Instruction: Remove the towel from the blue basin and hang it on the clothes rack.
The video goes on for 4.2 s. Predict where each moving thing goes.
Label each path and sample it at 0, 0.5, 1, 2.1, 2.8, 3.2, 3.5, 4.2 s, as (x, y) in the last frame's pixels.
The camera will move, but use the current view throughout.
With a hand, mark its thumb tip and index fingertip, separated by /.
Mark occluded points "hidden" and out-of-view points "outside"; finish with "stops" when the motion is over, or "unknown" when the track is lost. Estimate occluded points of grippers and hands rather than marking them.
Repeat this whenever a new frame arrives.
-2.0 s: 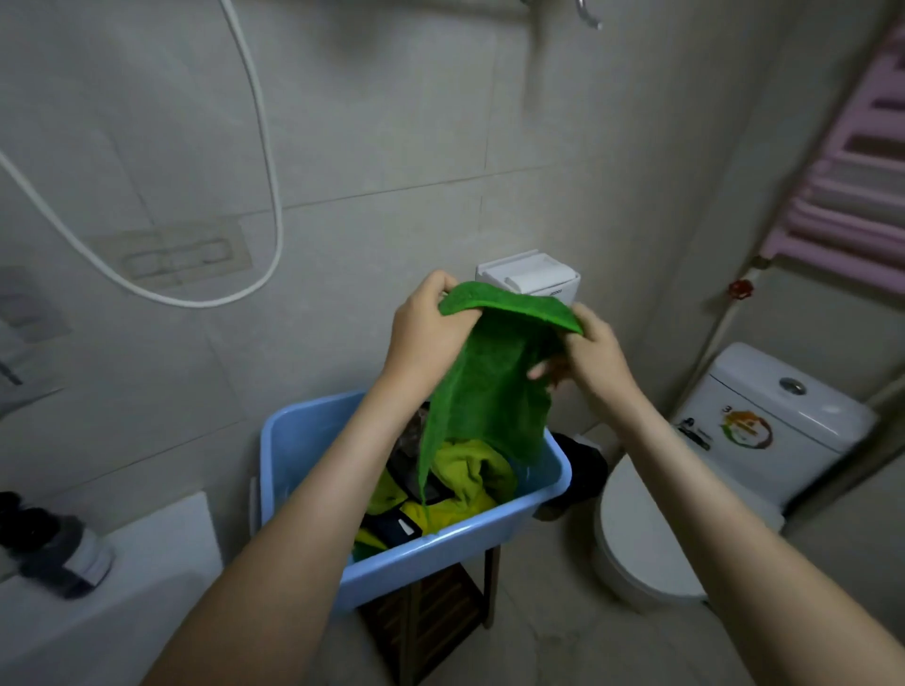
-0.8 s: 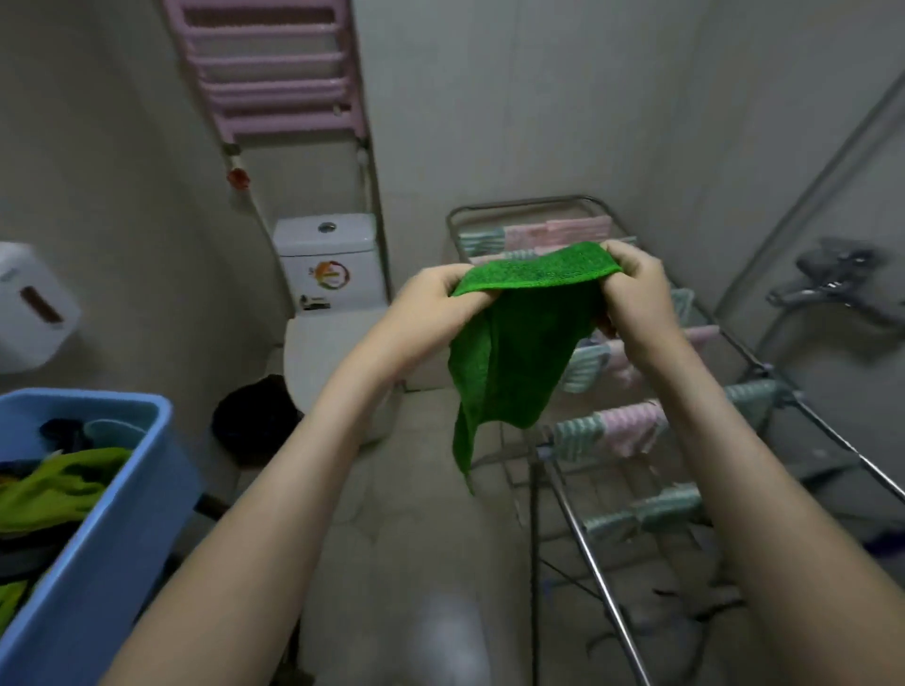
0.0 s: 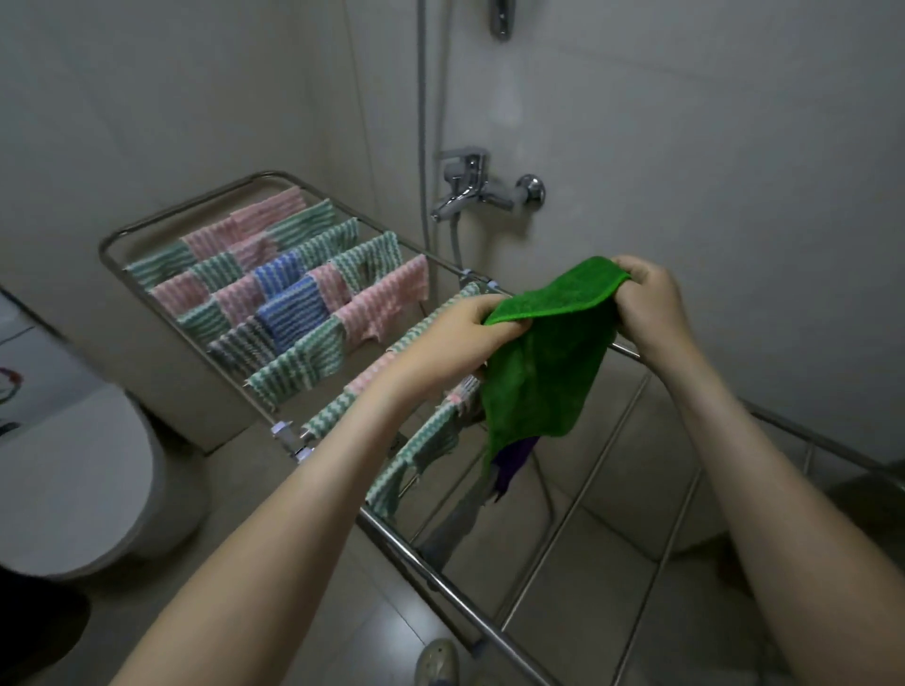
green towel: (544, 354) (543, 411) (537, 428) (507, 433) (520, 429) (505, 454) (509, 458) (522, 436)
left hand: (524, 322)/(535, 322) (529, 380)/(541, 378) (519, 435)/(521, 437) (492, 454)/(490, 459) (500, 452)/(491, 462) (521, 449)/(501, 453) (509, 438)/(491, 451) (95, 512)/(103, 518)
right hand: (595, 282)/(586, 289) (604, 348)/(583, 342) (598, 381)/(568, 360) (564, 402)/(564, 392) (575, 362)/(574, 355) (535, 387)/(531, 382) (519, 386)/(517, 379) (171, 479)/(148, 460)

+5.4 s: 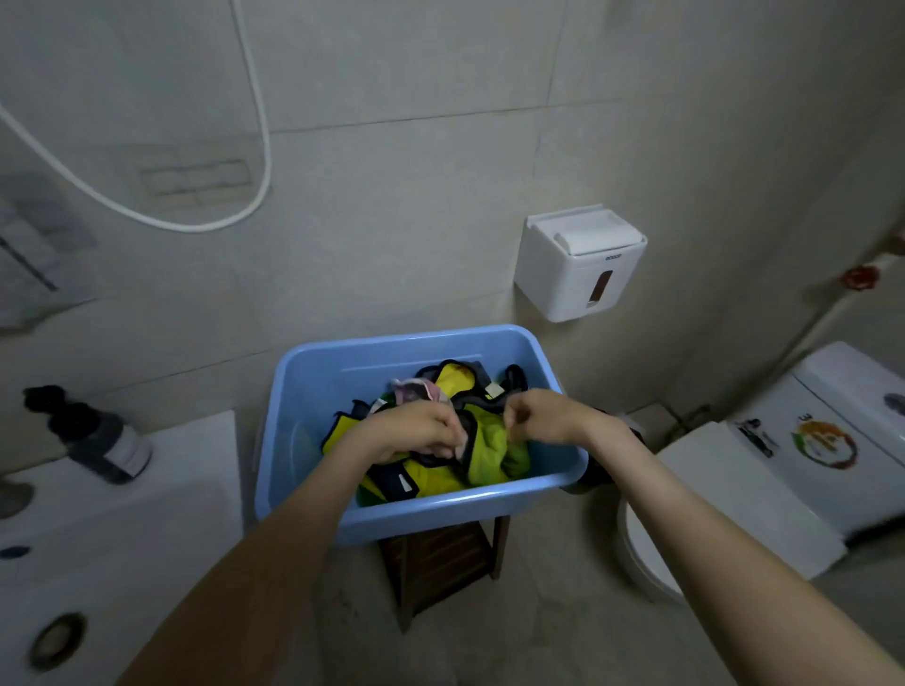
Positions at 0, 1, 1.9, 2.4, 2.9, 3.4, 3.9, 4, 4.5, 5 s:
gray patterned towel with pink trim: (417, 393) (408, 363) (377, 345) (385, 306) (396, 285) (380, 311) (424, 338) (438, 336) (467, 378) (594, 399)
lime and gray towel with black trim: (488, 446) (447, 413) (434, 419) (408, 423) (390, 466) stops
left hand: (462, 437)/(462, 445) (387, 337)/(388, 323) (349, 283)/(365, 266) (377, 292)/(375, 251) (402, 298)/(402, 264) (374, 270)/(379, 268) (376, 308)/(373, 316) (369, 303)/(368, 317) (449, 277)/(472, 289) (620, 287)/(632, 302)
right hand: (512, 425)/(511, 432) (498, 369)/(479, 374) (485, 406)/(456, 356) (438, 307)/(454, 330) (418, 303)/(417, 260) (452, 340)/(448, 333) (515, 274)/(510, 293) (531, 253)/(523, 273) (519, 330)/(521, 296) (609, 423)/(598, 397)

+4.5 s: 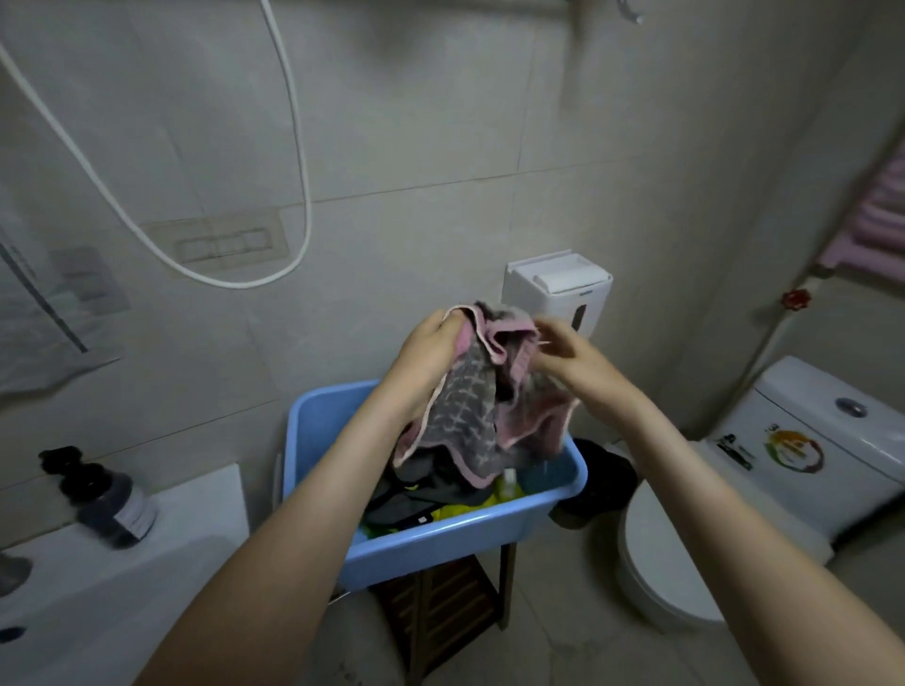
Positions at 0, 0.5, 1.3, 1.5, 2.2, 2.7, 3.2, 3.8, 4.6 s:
gray patterned towel with pink trim: (488, 393) (594, 399) outside hidden hidden hidden hidden hidden hidden
left hand: (457, 315)/(478, 323) (602, 312)/(614, 323) outside outside unknown
right hand: (521, 356)/(519, 328) (606, 430)/(595, 407) outside unknown

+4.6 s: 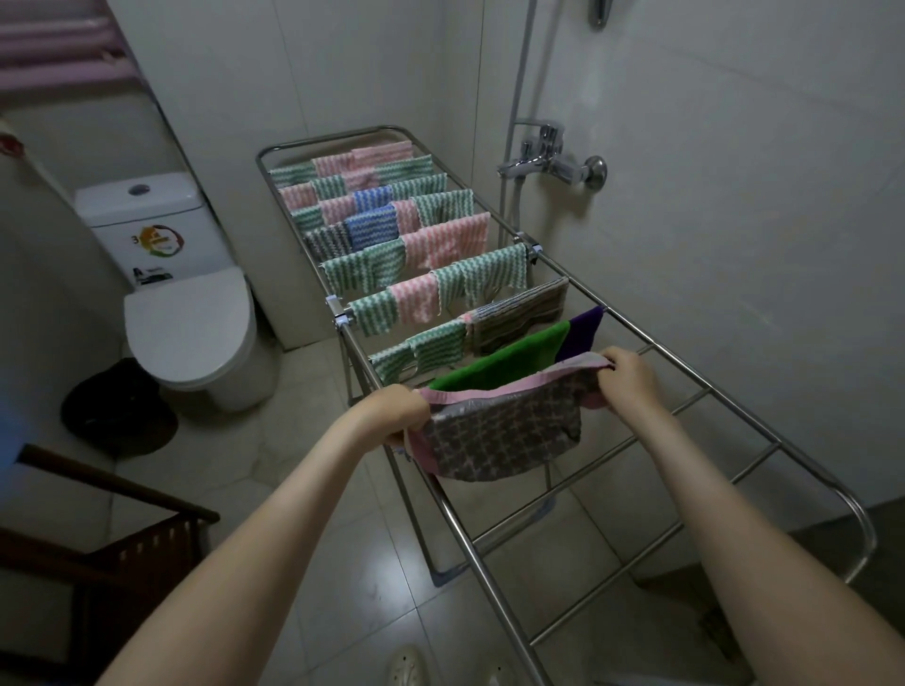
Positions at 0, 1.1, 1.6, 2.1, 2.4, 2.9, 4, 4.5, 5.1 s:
gray patterned towel with pink trim: (502, 424) (524, 416) (503, 423) (501, 395) (521, 423) (526, 422) stops
left hand: (406, 421)/(421, 426) (435, 392)/(440, 411) (418, 395)/(424, 416) (438, 413)/(424, 418) (448, 439)/(437, 444) (487, 435)/(476, 439) (488, 410)/(479, 404) (439, 461)/(438, 458) (437, 454)/(428, 442)
right hand: (603, 368)/(590, 371) (606, 367)/(605, 383) (579, 368)/(579, 379) (563, 369)/(579, 329) (578, 373)/(612, 371) (587, 387)/(579, 387) (608, 365)/(619, 373) (528, 410)/(528, 407) (521, 419)/(515, 405)

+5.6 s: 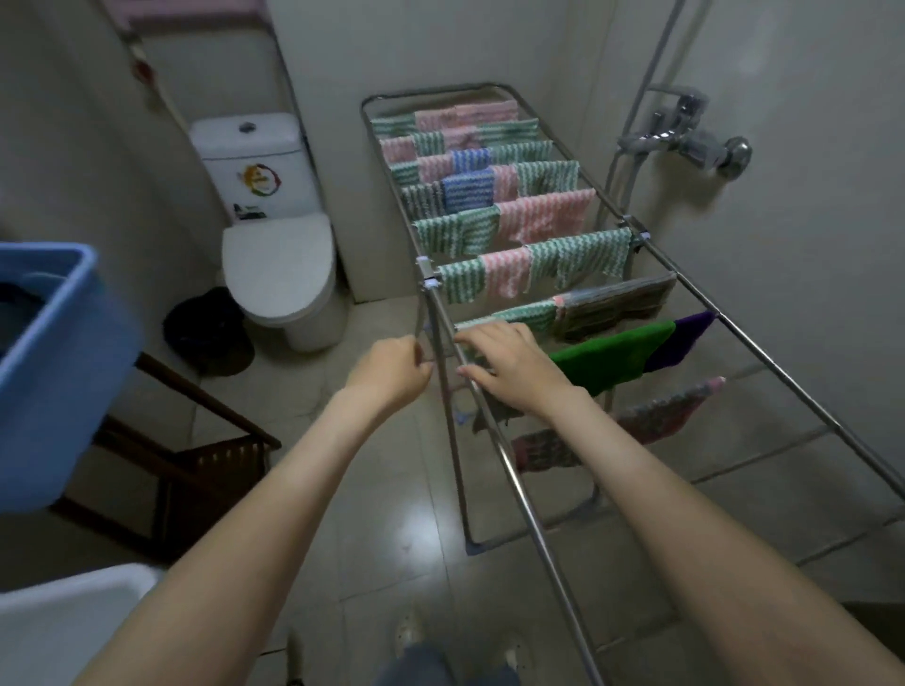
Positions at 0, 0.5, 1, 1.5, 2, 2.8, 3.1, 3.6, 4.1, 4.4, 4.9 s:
left hand: (428, 358)/(419, 356) (113, 330)/(113, 333) outside outside outside outside outside outside outside outside outside
right hand: (460, 366)/(458, 336) (160, 317)/(139, 268) outside outside outside outside outside outside outside outside outside

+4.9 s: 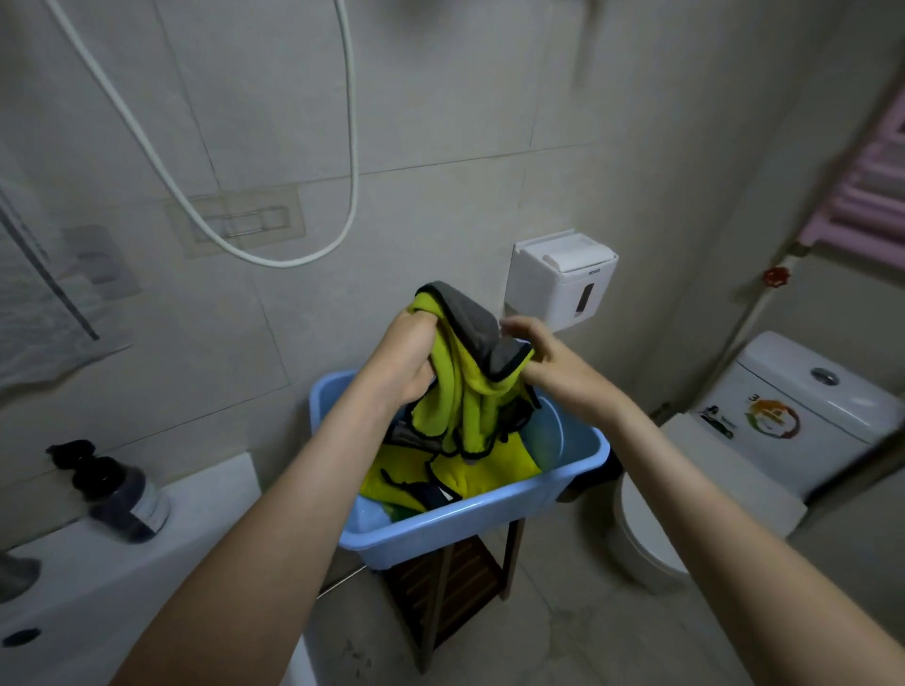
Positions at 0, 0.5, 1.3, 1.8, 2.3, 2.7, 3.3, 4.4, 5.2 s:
lime and gray towel with black trim: (467, 371) (483, 387) (508, 425) (508, 425) (508, 425) (508, 425) (508, 425) hidden hidden
yellow and gray towel with black trim: (452, 474) (452, 474) (428, 460) (427, 445) (431, 421) (381, 475) (381, 475) hidden hidden
multicolored striped towel: hidden hidden (407, 430) (393, 396) (430, 333) (452, 344) (773, 462) hidden hidden
left hand: (443, 321)/(463, 316) (433, 373)/(443, 356) (382, 431)/(385, 426) (390, 425)/(379, 398) (407, 406)/(405, 392) (430, 339)/(422, 334) (727, 392)/(710, 402) unknown
right hand: (505, 365)/(496, 331) (534, 366)/(525, 351) (423, 432)/(424, 432) (398, 381)/(404, 383) (443, 274)/(446, 281) (500, 236)/(501, 244) outside unknown

